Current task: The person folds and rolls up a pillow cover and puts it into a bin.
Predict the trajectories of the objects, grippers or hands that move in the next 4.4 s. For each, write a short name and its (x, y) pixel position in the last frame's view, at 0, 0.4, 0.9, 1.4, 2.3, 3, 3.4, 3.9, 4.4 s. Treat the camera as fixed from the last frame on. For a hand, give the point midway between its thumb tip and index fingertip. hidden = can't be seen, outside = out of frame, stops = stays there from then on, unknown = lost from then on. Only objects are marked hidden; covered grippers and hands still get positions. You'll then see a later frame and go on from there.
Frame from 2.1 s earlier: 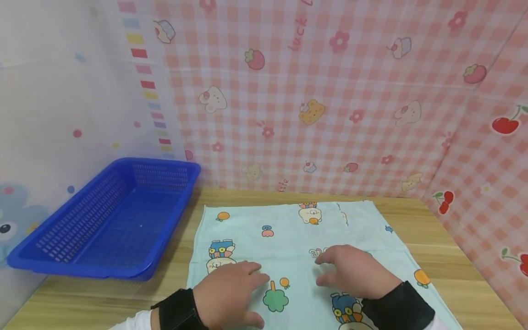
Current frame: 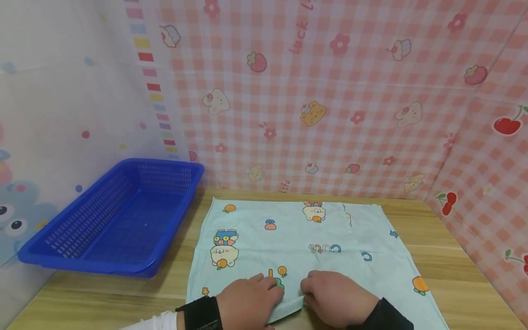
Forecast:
light blue cartoon-print pillow cover: (306, 262) (306, 261) (307, 261) (307, 259) (306, 257) (308, 256) (313, 255) (316, 253) (321, 259)
left hand: (276, 305) (271, 301) (261, 297) (231, 297) (195, 288) (197, 274) (201, 267) (201, 257) (200, 253)
right hand: (302, 296) (300, 300) (310, 304) (337, 311) (415, 307) (431, 293) (443, 293) (446, 277) (456, 272)

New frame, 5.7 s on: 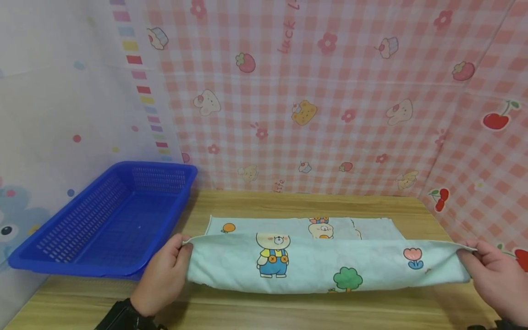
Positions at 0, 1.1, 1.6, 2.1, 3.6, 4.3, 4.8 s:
left hand: (195, 241) (202, 218) (205, 223) (213, 226) (207, 229) (209, 243) (211, 242)
right hand: (447, 245) (440, 225) (426, 221) (417, 222) (411, 227) (387, 261) (373, 263)

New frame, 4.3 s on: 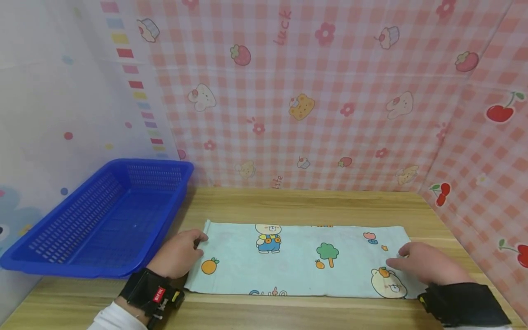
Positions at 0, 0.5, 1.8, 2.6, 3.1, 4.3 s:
light blue cartoon-print pillow cover: (310, 259) (310, 259) (313, 250) stops
left hand: (206, 241) (208, 241) (218, 269) (220, 271) (215, 245) (215, 242)
right hand: (387, 258) (372, 260) (349, 252) (347, 245) (265, 271) (227, 305)

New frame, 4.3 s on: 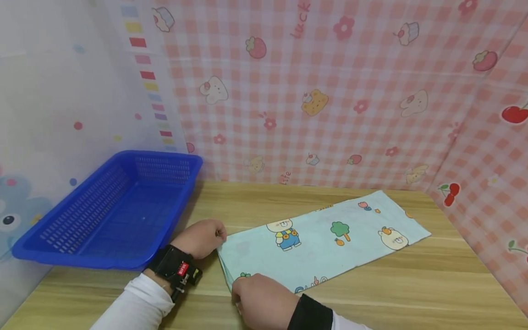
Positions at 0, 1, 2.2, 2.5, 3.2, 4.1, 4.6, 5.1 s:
right hand: (238, 300) (243, 307) (239, 303) (241, 298) (250, 302) (252, 298) (247, 294) (255, 299)

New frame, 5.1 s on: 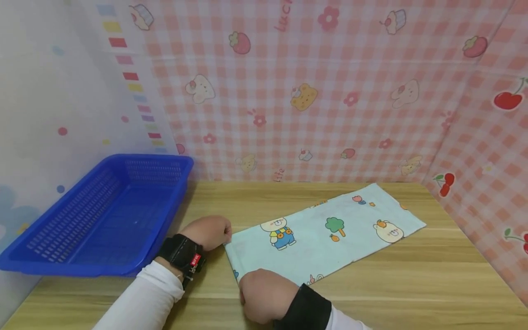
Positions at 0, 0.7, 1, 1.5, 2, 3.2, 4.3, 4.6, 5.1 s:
right hand: (249, 300) (248, 301) (252, 296) (257, 289) (255, 295) (262, 288) stops

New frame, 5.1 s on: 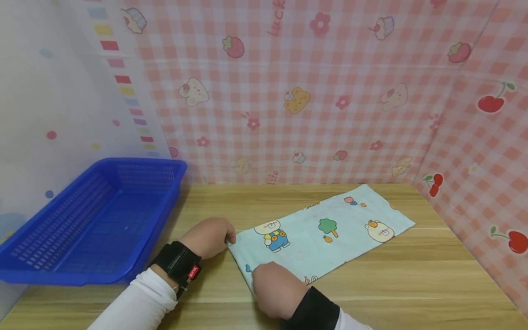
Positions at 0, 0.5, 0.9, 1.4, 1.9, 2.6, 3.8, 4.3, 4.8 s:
left hand: (228, 241) (232, 241) (233, 241) (238, 237) (235, 241) (240, 239) (240, 243) (242, 240) (245, 239)
right hand: (259, 289) (254, 289) (258, 290) (263, 288) (258, 289) (264, 286) (264, 284) (270, 285) (271, 286)

